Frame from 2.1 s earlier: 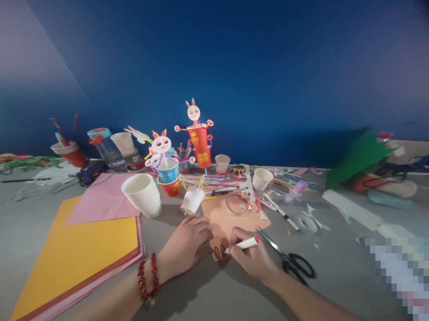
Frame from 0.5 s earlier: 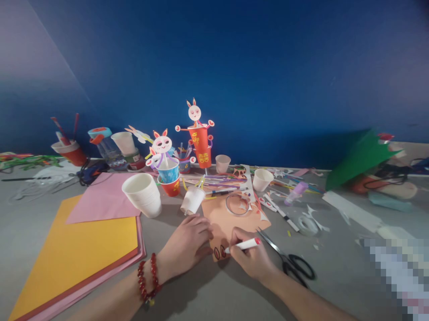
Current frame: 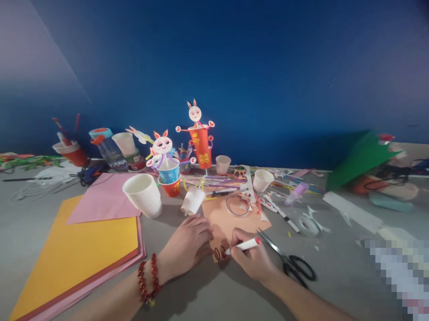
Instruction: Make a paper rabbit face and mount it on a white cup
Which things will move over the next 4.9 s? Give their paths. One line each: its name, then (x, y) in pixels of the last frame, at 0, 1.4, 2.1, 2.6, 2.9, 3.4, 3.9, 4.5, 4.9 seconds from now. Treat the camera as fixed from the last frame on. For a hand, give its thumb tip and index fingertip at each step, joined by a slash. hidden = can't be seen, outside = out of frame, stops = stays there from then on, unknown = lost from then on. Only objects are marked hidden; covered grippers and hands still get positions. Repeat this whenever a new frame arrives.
right hand: (234, 249)/(239, 254) (234, 248)/(237, 252) (234, 249)/(238, 254) (234, 247)/(237, 252) (234, 247)/(237, 253) (234, 249)/(238, 253) (232, 240)/(235, 247) (229, 252)/(230, 257) (229, 252)/(228, 257)

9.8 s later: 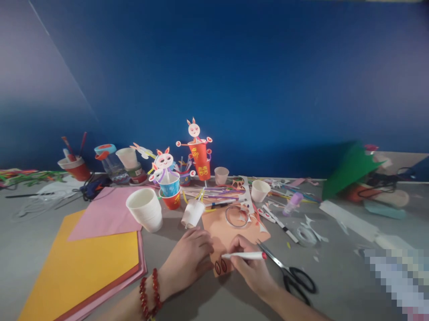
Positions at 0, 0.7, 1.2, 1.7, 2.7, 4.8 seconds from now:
white marker with red ends: (247, 256) (240, 263) (243, 254) (243, 255) (270, 246) (286, 286)
left hand: (215, 262)/(216, 259) (214, 262)/(215, 259) (214, 261)/(216, 259) (210, 253)/(213, 255) (194, 239)/(202, 243) (240, 294)/(243, 289)
right hand: (232, 256)/(234, 259) (230, 266)/(229, 271) (228, 250)/(230, 256) (230, 247)/(224, 240) (250, 241)/(249, 249) (259, 258)/(257, 282)

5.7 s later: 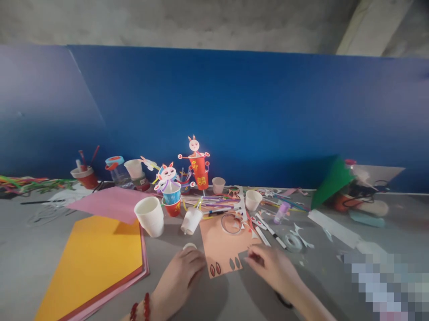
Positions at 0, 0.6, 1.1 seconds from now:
left hand: (205, 268)/(211, 272) (202, 272)/(208, 265) (199, 265)/(203, 258)
right hand: (250, 257)/(249, 262) (227, 272)/(224, 268) (229, 274)/(227, 269)

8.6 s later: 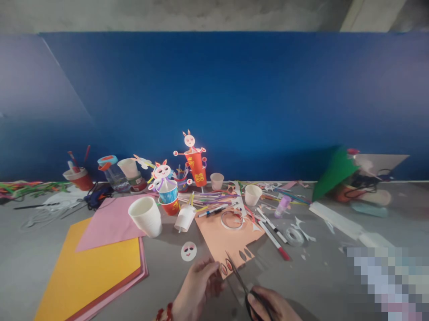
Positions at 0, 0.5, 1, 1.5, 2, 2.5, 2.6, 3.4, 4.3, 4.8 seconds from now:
black-handled scissors: hidden hidden (251, 288) (252, 290) (250, 289) (250, 287) (249, 287) (250, 287) (245, 286) (244, 284)

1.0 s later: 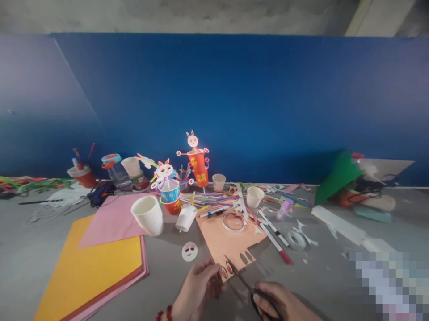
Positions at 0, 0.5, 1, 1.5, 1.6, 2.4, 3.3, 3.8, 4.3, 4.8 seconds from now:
black-handled scissors: (252, 292) (253, 293) (251, 292) (250, 290) (250, 290) (250, 290) (246, 289) (244, 287) stops
left hand: (225, 264)/(226, 267) (224, 262)/(225, 269) (221, 264)/(221, 274) (220, 265)/(220, 275) (220, 263)/(220, 273) (221, 263)/(221, 273) (221, 263)/(222, 274) (222, 264)/(223, 276) (221, 264)/(223, 276) (220, 263)/(219, 274)
right hand: (252, 306)/(253, 300) (251, 306)/(262, 311) (248, 305)/(263, 310) outside/(262, 306) outside/(261, 307) (256, 317)/(251, 298) (247, 301)/(256, 307) (245, 295)/(256, 310) (247, 315)/(257, 303) outside/(258, 301)

